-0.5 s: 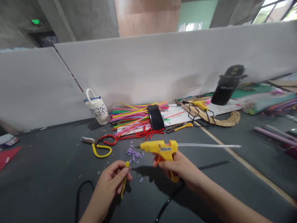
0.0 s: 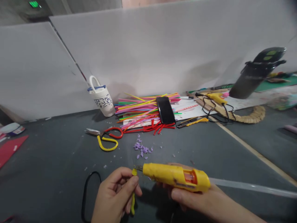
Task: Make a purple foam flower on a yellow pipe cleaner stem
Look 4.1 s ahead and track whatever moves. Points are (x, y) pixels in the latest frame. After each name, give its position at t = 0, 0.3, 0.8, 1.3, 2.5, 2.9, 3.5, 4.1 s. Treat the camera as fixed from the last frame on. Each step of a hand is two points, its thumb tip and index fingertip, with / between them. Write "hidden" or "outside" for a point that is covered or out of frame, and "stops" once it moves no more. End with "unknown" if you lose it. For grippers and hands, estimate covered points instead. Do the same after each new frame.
yellow hot glue gun: (176, 177) (181, 178) (185, 168) (182, 158) (179, 150) (170, 154) (176, 160) (182, 157)
yellow pipe cleaner stem: (134, 187) (135, 187) (135, 188) (138, 198) (130, 183) (139, 184) (137, 188) (145, 179)
small purple foam petal: hidden hidden hidden hidden (143, 161) (152, 167) (154, 173) (162, 175)
left hand: (139, 173)/(136, 180) (135, 171)/(138, 179) (136, 166)/(144, 174) (146, 179)/(147, 188) (146, 160)/(138, 172) (156, 170)/(151, 173) (152, 168)/(143, 190) (147, 169)/(152, 180)
right hand: (170, 191)/(161, 179) (172, 190)/(163, 181) (171, 177)/(166, 173) (167, 173)/(163, 166) (168, 168)/(165, 160) (155, 170)/(155, 164) (160, 171)/(158, 165) (166, 170)/(167, 165)

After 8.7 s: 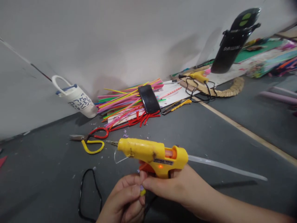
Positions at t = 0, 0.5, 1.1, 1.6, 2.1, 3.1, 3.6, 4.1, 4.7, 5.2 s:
yellow hot glue gun: (155, 155) (154, 157) (153, 149) (153, 154) (153, 154) (151, 155) (154, 144) (149, 144) (137, 152) (143, 150)
yellow pipe cleaner stem: (142, 193) (143, 191) (142, 193) (142, 191) (136, 183) (138, 185) (121, 176) (119, 182) (123, 176) (116, 187)
small purple foam petal: (142, 188) (142, 187) (141, 188) (141, 186) (140, 186) (142, 188) (146, 172) (137, 170) (125, 179) (131, 176)
left hand: (139, 186)/(145, 199) (140, 185)/(145, 197) (139, 186)/(143, 199) (139, 184)/(140, 197) (134, 190)/(138, 189) (133, 195)/(136, 187) (127, 170)/(129, 174) (129, 171)/(129, 175) (122, 177)/(127, 194) (121, 179)/(126, 183)
right hand: (142, 181)/(138, 175) (142, 179)/(137, 172) (144, 183)/(141, 169) (143, 181)/(139, 178) (143, 179)/(137, 176) (143, 183)/(140, 178) (148, 169)/(147, 165) (140, 166)/(141, 162) (128, 174)/(127, 169) (133, 171)/(132, 169)

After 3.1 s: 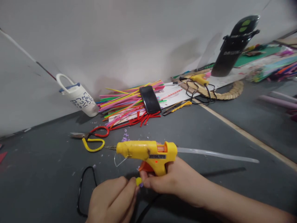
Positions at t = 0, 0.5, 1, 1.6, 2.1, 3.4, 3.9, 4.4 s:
yellow hot glue gun: (151, 153) (155, 142) (150, 143) (138, 150) (144, 148) (146, 180) (148, 178) (150, 176)
yellow pipe cleaner stem: (138, 181) (121, 173) (119, 179) (123, 173) (116, 183) (103, 173) (102, 174) (99, 183)
small purple foam petal: (142, 185) (146, 169) (137, 168) (126, 176) (131, 173) hidden hidden hidden
left hand: (133, 191)/(136, 184) (127, 167)/(129, 172) (129, 168)/(129, 172) (123, 173)/(127, 191) (122, 175)/(127, 180) (102, 178)/(110, 183) (101, 178)/(110, 181) (100, 178)/(110, 179)
right hand: (143, 180)/(140, 175) (148, 167)/(147, 162) (140, 164)/(142, 159) (128, 171)/(128, 166) (133, 168)/(133, 166) (128, 193)/(138, 204) unknown

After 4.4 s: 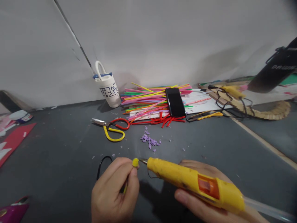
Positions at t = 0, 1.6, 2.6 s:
yellow hot glue gun: (193, 181) (169, 159) (169, 159)
yellow pipe cleaner stem: (131, 173) hidden (152, 187)
right hand: (174, 191)/(180, 192) (171, 176)/(175, 183) (170, 176)/(174, 186)

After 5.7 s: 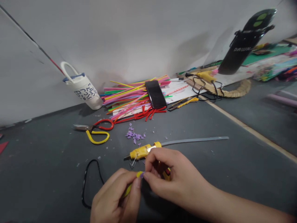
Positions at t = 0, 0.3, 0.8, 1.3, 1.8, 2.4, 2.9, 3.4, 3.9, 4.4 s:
yellow hot glue gun: (149, 150) (149, 150) (149, 150) (149, 150) (149, 150) (149, 150) (149, 150) (150, 152) (149, 136) (162, 150)
yellow pipe cleaner stem: hidden hidden hidden (130, 184) (132, 183) (137, 174) (134, 191) (124, 176) (97, 181) (111, 160)
small purple foam petal: (142, 175) (143, 175) (144, 175) (141, 174) (141, 176) (138, 169) (140, 169) (127, 156) (103, 152) (112, 154)
right hand: (148, 178)/(151, 179) (149, 178)/(150, 177) (148, 179)/(150, 176) (148, 173)/(148, 175) (148, 175)/(148, 180) (151, 169)/(146, 170) (143, 170)/(142, 174) (150, 160)/(159, 162) (153, 148)/(151, 146) (153, 162)/(151, 165)

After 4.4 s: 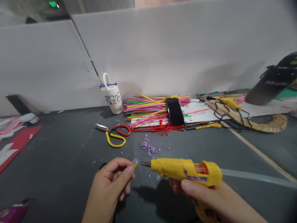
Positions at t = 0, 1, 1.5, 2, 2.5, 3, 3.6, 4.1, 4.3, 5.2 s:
yellow hot glue gun: (188, 172) (201, 186) (194, 188) (193, 188) (193, 187) (181, 166) (161, 174) (162, 178) stops
yellow pipe cleaner stem: (133, 167) (130, 182) (135, 169) (136, 170) (135, 169) (131, 164) (131, 163) (135, 163) (135, 162) (123, 175)
small purple foam petal: (135, 161) (136, 164) (138, 165) (138, 165) (138, 164) (131, 159) (131, 158) (135, 158) (136, 157) (131, 154)
left hand: (136, 165)/(133, 170) (136, 166)/(135, 167) (136, 170)/(136, 177) (136, 168)/(136, 178) (136, 169)/(136, 177) (131, 163)/(130, 169) (130, 163)/(129, 167) (135, 161)/(134, 168) (135, 162)/(134, 168) (132, 158)/(131, 164)
right hand: (178, 181)/(171, 183) (178, 197)/(179, 207) (171, 197)/(172, 206) (171, 199)/(170, 206) (172, 196)/(171, 204) (175, 184)/(166, 179) (161, 181)/(176, 196) (153, 155)/(152, 158) (151, 156)/(151, 161) (145, 157)/(146, 162)

